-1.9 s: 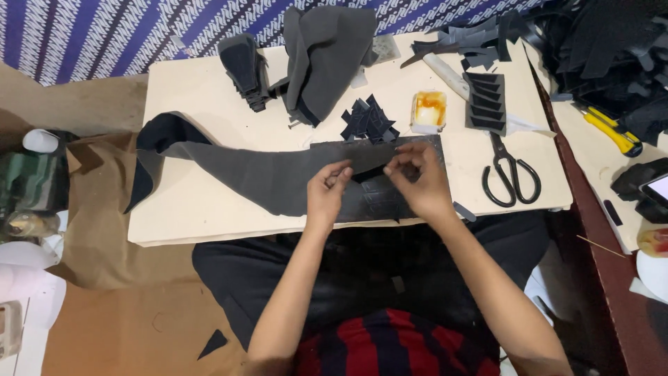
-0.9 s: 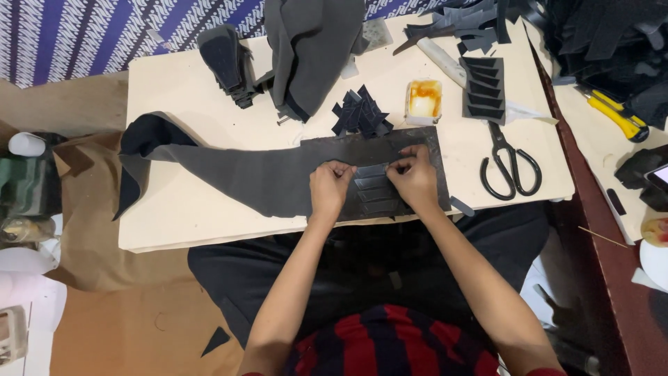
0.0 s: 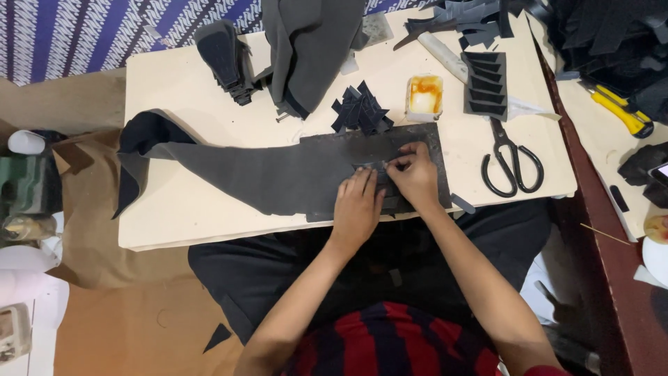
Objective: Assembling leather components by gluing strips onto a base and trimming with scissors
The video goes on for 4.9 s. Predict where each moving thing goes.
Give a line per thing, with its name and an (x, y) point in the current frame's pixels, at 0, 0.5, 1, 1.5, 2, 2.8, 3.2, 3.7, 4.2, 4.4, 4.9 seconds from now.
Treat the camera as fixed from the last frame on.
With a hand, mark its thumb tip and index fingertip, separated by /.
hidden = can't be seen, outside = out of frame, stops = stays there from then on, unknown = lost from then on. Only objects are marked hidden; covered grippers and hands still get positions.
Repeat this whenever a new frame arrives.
small black leather strip: hidden hidden hidden hidden hidden (344, 180) (338, 187) (338, 190) stops
left hand: (383, 190)/(376, 172) (383, 194)/(378, 174) (384, 196)/(376, 174) (380, 187)/(365, 169) (345, 127)/(334, 119) (339, 190)/(334, 189) (338, 194)/(331, 200) (336, 198)/(330, 199) (334, 219)/(328, 208) (334, 219)/(328, 212) (333, 217)/(332, 214)
right hand: (390, 167)/(403, 153) (390, 168)/(409, 146) (383, 185)/(377, 159) (386, 170)/(390, 136) (400, 104)/(417, 102) (417, 118)/(432, 117) (357, 187)/(354, 184) (351, 190)/(340, 185) (357, 219)/(345, 214) (356, 215)/(344, 209) (352, 220)/(348, 217)

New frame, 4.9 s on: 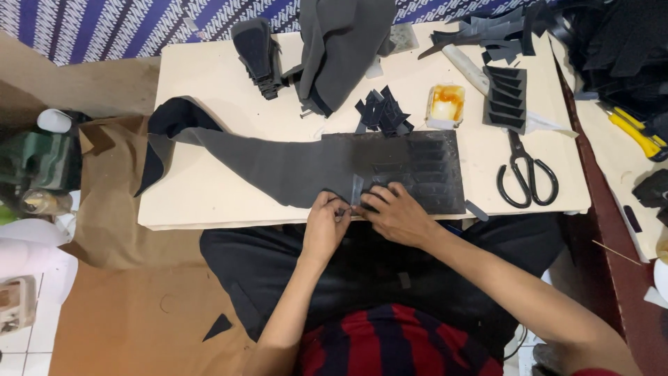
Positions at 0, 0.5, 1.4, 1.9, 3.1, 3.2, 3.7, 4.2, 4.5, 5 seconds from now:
small black leather strip: (357, 191) (357, 190) (359, 191) (373, 182) (389, 157) stops
left hand: (350, 211)/(348, 209) (348, 212)/(346, 208) (351, 209)/(350, 207) (371, 185)/(370, 179) (372, 154)/(369, 155) (371, 153)/(369, 155) (371, 155)/(368, 157) (368, 157)/(361, 148) (392, 177)/(390, 158) (392, 187)/(385, 156)
right hand: (369, 216)/(365, 213) (365, 218)/(361, 212) (377, 218)/(372, 217) (379, 189)/(380, 172) (410, 153)/(423, 143) (411, 152)/(423, 142) (410, 153)/(422, 143) (404, 158)/(420, 141) (392, 167)/(387, 146) (390, 180)/(389, 151)

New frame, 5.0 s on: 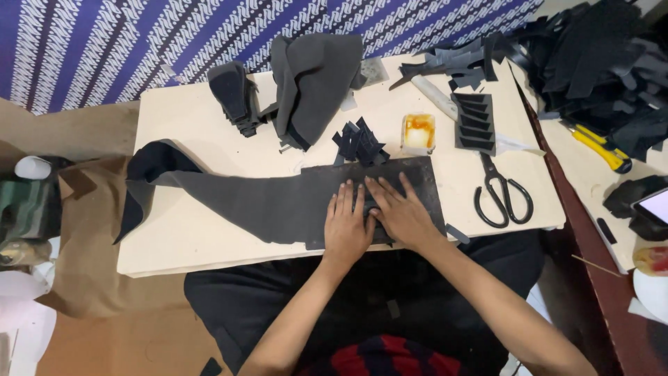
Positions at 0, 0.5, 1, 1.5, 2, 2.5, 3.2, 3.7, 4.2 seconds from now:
small black leather strip: hidden hidden (337, 142) (334, 192) (333, 214) (334, 209) (332, 212) stops
left hand: (372, 216)/(362, 187) (348, 168)/(342, 172) (338, 149)/(336, 149) (323, 191)/(324, 179) (334, 199)/(334, 189) (335, 222)/(332, 210) (319, 212)/(319, 204) (326, 206)/(327, 200) (327, 204)/(325, 198)
right hand: (368, 211)/(365, 182) (403, 145)/(414, 123) (408, 132)/(417, 140) (418, 150)/(429, 149) (416, 153)/(434, 161) (343, 208)/(335, 200) (341, 215)/(335, 210) (346, 231)/(336, 224) (353, 235)/(347, 233)

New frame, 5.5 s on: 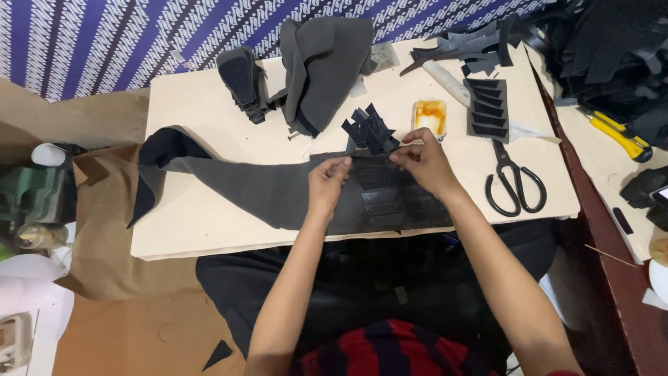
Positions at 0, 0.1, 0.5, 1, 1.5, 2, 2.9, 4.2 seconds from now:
large black scissors: (507, 167) (507, 167) (507, 167) (507, 167) (507, 167) (507, 167) (506, 167) (427, 288)
left hand: (350, 161)/(349, 161) (355, 158)/(351, 157) (355, 160)/(352, 160) (353, 161)/(351, 163) (370, 172)/(375, 155) (374, 183)/(368, 162) (408, 203)/(398, 172) (396, 226)/(397, 218)
right hand: (393, 158)/(404, 142) (393, 156)/(405, 139) (389, 156)/(404, 140) (386, 156)/(401, 142) (385, 157)/(388, 134) (377, 183)/(372, 153) (509, 193)/(530, 176) (429, 292)/(421, 319)

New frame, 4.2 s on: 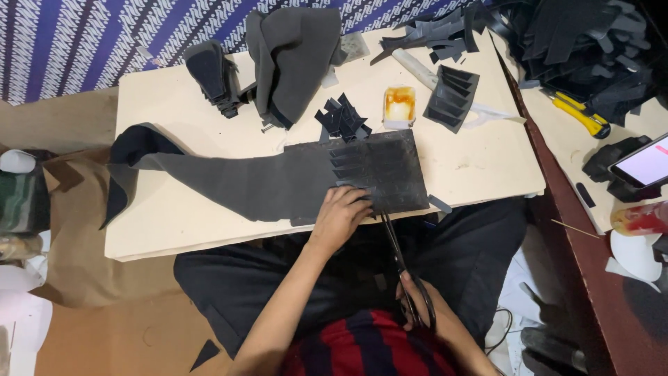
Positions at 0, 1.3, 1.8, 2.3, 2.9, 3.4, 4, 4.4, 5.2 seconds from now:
large black scissors: (402, 269) (390, 247) (385, 230) (383, 225) (379, 218) (376, 206) (376, 189) (374, 184) (405, 168)
right hand: (402, 272)/(397, 299) (386, 246)/(386, 273) (386, 228)/(378, 258) (389, 220)/(374, 251) (382, 216)/(375, 250) (377, 203)/(373, 239) (373, 184)/(368, 221) (371, 180)/(369, 214) (396, 195)/(421, 187)

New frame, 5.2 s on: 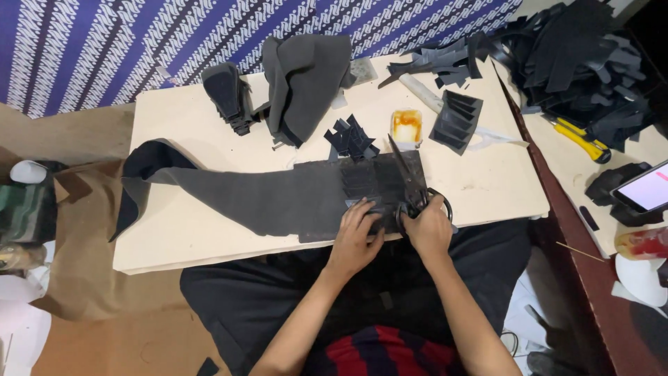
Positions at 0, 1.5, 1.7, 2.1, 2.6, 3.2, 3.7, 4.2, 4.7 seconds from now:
long gray leather base: (258, 202) (279, 192) (279, 189) (281, 198) stops
large black scissors: (413, 188) (469, 165) (425, 241) (401, 288) (392, 285) (385, 268) (384, 263) (382, 260) (380, 245)
ribbed black leather panel: (392, 182) (453, 118) stops
left hand: (382, 228)/(380, 216) (401, 227)/(401, 212) (378, 225)/(375, 211) (369, 227)/(367, 222) stops
right hand: (404, 214)/(429, 207) (449, 178)/(461, 183) (422, 235)/(417, 246) (399, 296)/(399, 315) (388, 286)/(389, 312) (380, 271)/(379, 296) (380, 266)/(373, 286) (379, 263)/(373, 284) (375, 243)/(372, 268)

